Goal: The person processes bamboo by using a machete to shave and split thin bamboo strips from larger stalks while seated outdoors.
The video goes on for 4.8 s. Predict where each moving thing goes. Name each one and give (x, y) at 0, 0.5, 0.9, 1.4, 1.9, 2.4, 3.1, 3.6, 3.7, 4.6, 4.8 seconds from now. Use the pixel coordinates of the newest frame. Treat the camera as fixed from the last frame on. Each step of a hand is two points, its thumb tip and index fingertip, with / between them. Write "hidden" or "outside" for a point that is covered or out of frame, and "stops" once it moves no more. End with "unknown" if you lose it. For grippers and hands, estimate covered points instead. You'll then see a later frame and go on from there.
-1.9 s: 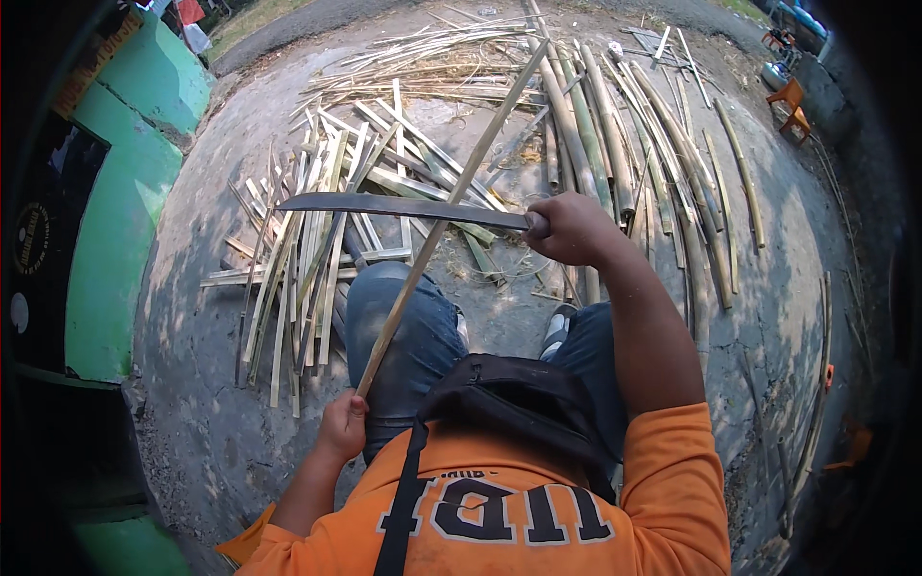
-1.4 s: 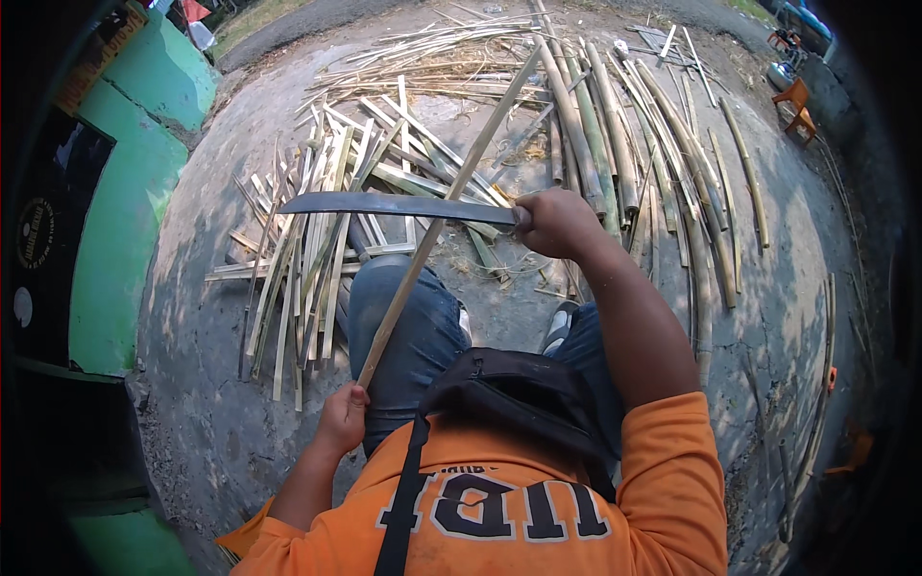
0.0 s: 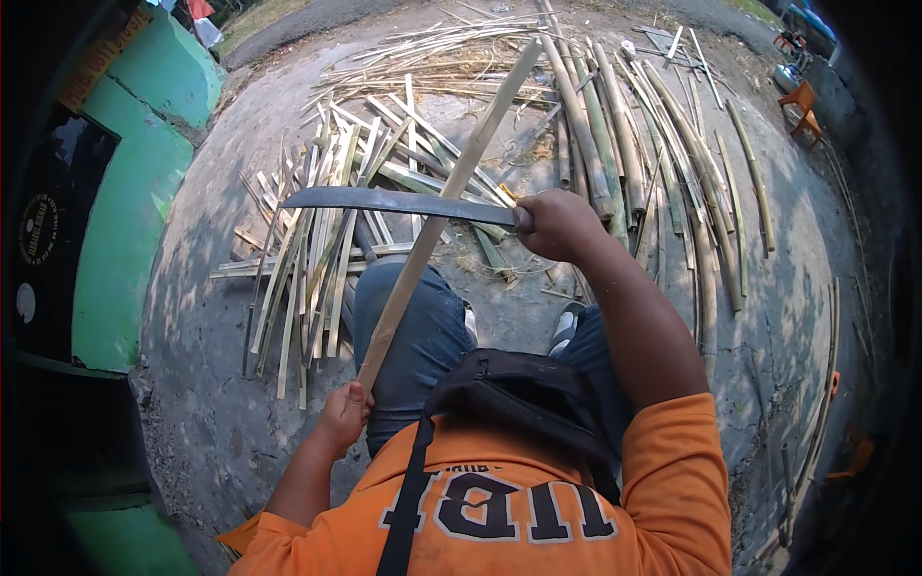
machete: (408, 203) (400, 214) (407, 191) (415, 177) (403, 206) (405, 213) (407, 246) (419, 186) (402, 259) (437, 153) (401, 283)
wide tan bamboo slat: (439, 213) (440, 214) (441, 211) (444, 209) (442, 210) (443, 208) (441, 207) (438, 217) (436, 217) (427, 225) (426, 227)
right hand: (523, 218)/(529, 220) (521, 217)/(527, 219) (525, 217)/(531, 217) (535, 203)/(540, 204) (526, 218)/(532, 216) (529, 218)/(534, 215) (531, 216)/(538, 217) (543, 209)/(548, 205) (527, 230)/(529, 224) (537, 209)/(546, 211) (516, 243)/(523, 241)

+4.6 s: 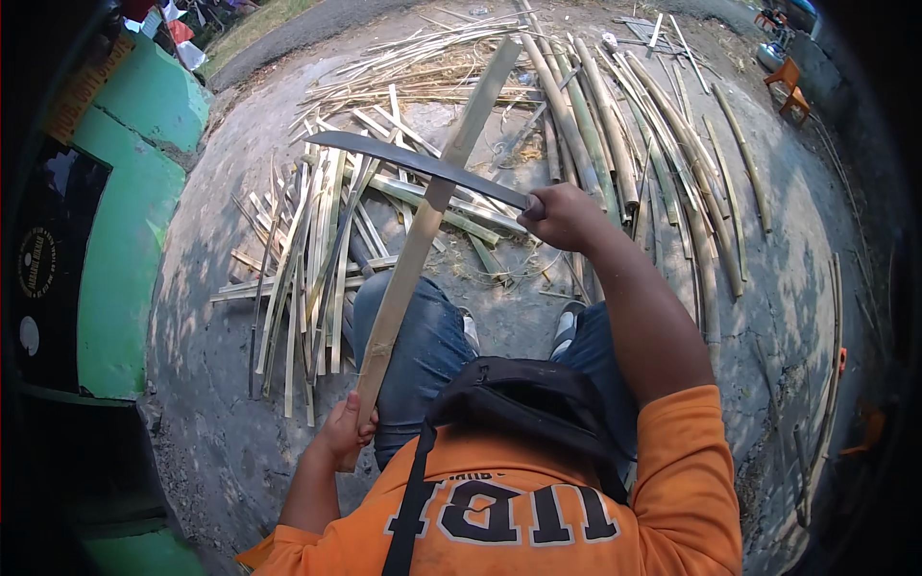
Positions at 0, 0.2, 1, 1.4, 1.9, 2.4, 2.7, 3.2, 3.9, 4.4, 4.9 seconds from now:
machete: (425, 164) (398, 296) (520, 95) (402, 233) (545, 76) (415, 225) (391, 276) (392, 271) (431, 180) (408, 221) (391, 296)
right hand: (529, 213)/(538, 214) (509, 249)/(517, 246) (559, 179)/(566, 177) (526, 222)/(532, 218) (577, 167)/(582, 167) (519, 223)/(524, 223) (503, 240)/(508, 238) (507, 237)/(509, 231) (528, 218)/(535, 217) (521, 218)/(525, 218) (501, 252)/(499, 247)

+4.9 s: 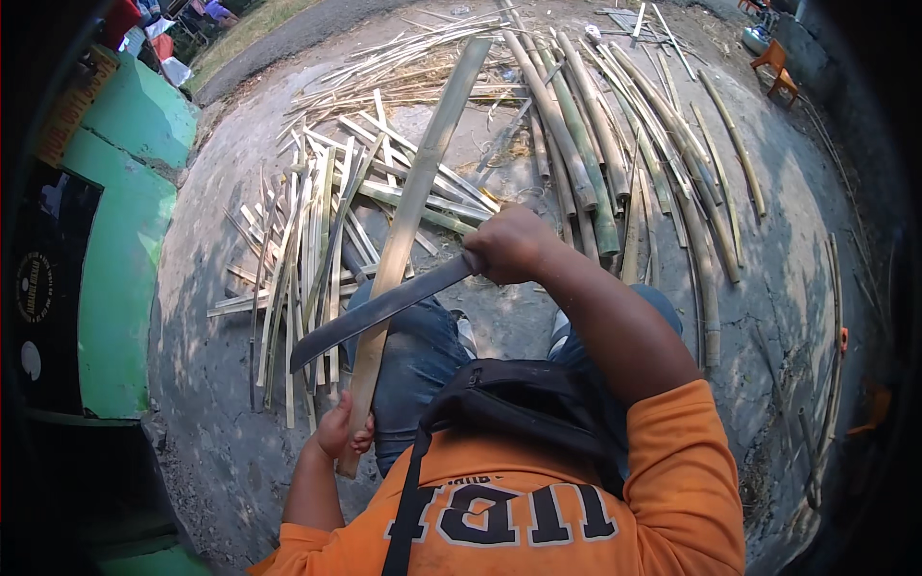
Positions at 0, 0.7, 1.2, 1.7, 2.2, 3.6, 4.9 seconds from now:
machete: (385, 304) (370, 278) (378, 303) (421, 146) (508, 103) (546, 91) (674, 320)
wide tan bamboo slat: (399, 242) (393, 244) (398, 241) (401, 241) (405, 246) (251, 231) hidden
left hand: (341, 385)/(370, 424) (342, 384)/(371, 424) (342, 382)/(370, 424) (343, 383)/(371, 424) (346, 383)/(372, 422) (247, 354)/(287, 368) (342, 410)/(361, 423)
right hand: (493, 253)/(490, 248) (487, 241)/(487, 238) (484, 252)/(487, 247) (507, 212)/(515, 209) (543, 189)/(553, 185) (559, 168)/(569, 172) (661, 365)/(667, 371)

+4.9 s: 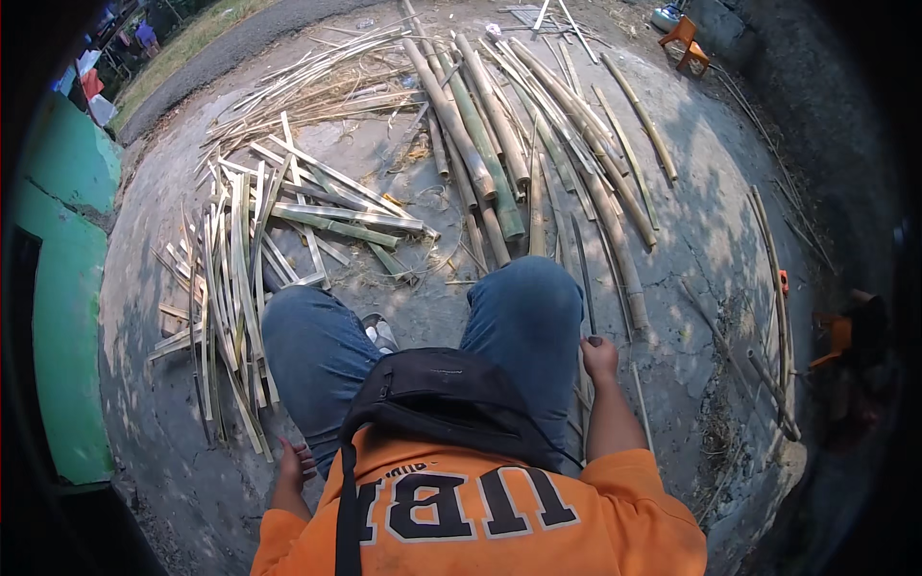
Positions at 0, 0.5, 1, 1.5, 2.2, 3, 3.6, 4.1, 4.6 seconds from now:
machete: (588, 288) (577, 277) (602, 296) (593, 294) (575, 342) (578, 306) (572, 315) (580, 338) (612, 269)
right hand: (582, 333)/(591, 338) (573, 360)/(581, 369) (587, 323)/(598, 337) (589, 332)/(593, 340) (574, 392)/(587, 389) (566, 358)/(575, 360) (574, 373)/(580, 368) (585, 375)/(591, 370) (609, 313)/(620, 311)

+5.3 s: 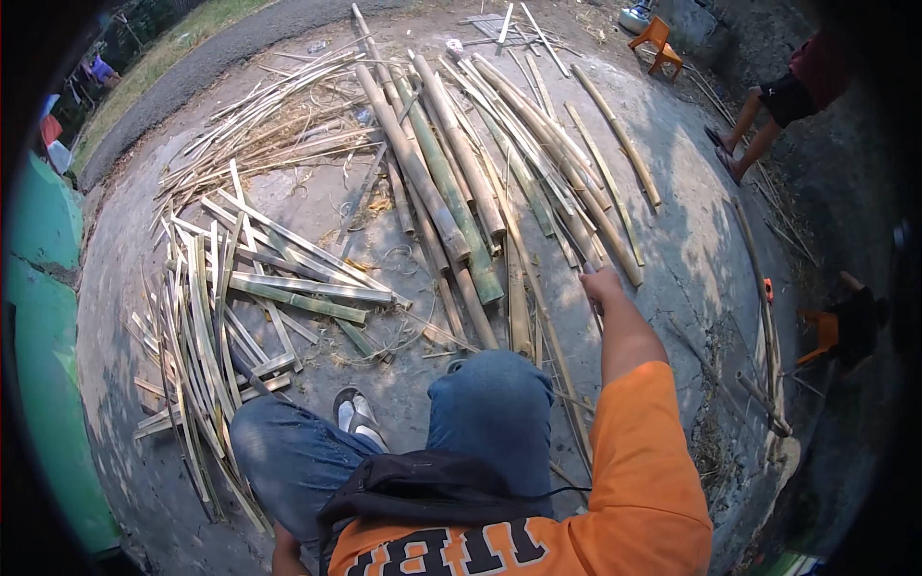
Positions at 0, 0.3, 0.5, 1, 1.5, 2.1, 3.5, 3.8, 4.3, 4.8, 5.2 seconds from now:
machete: (572, 239) (562, 233) (551, 258) (541, 217) (525, 206) (520, 209) (551, 269) (564, 260) (484, 172) (375, 270) (368, 274)
green bamboo strip: (524, 176) (524, 176) hidden hidden hidden hidden (504, 182) (514, 193) (484, 193) (435, 246) (438, 247)
right hand: (582, 276)/(591, 282) (573, 265)/(583, 269) (570, 292)/(579, 289) (541, 256)/(555, 248) (533, 236)/(542, 231) (530, 236)/(537, 234) (567, 322)/(571, 313) (577, 306)/(579, 301) (485, 216)/(485, 220) (372, 315)/(381, 307) (367, 322)/(382, 317)

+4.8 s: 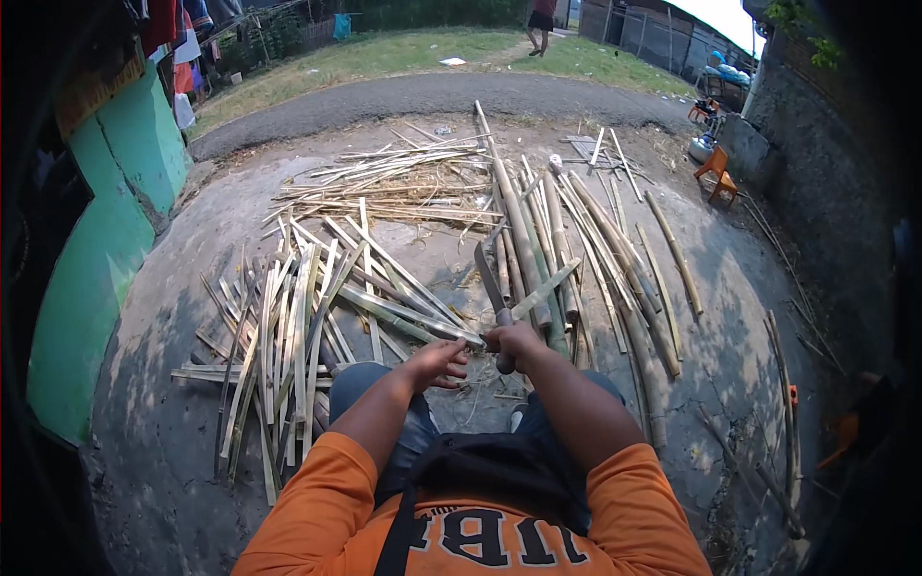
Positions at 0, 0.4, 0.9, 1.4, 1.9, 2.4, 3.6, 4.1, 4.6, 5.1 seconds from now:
machete: (493, 300) (485, 302) (485, 302) (527, 256) (551, 267) (528, 259) (523, 214) (448, 206) (372, 318) (356, 320)
green bamboo strip: (533, 298) (538, 298) (533, 302) (497, 299) (448, 347) (467, 328) (514, 311) (516, 259) (419, 243) (408, 249)
left hand: (463, 334)/(462, 346) (477, 334)/(486, 347) (478, 341)/(483, 347) (417, 319)/(429, 327) (369, 386)/(378, 388) (396, 357)/(397, 341) (418, 419)/(412, 367) (415, 385)/(403, 381) (379, 377)/(371, 377) (379, 372)/(371, 378)
right hand: (482, 330)/(487, 329) (477, 335)/(484, 339) (486, 336)/(500, 334) (508, 301)/(521, 303) (526, 290)/(531, 292) (509, 298)/(522, 299) (509, 301)/(520, 281) (492, 298)/(501, 283) (455, 327)/(471, 325) (445, 342)/(459, 336)

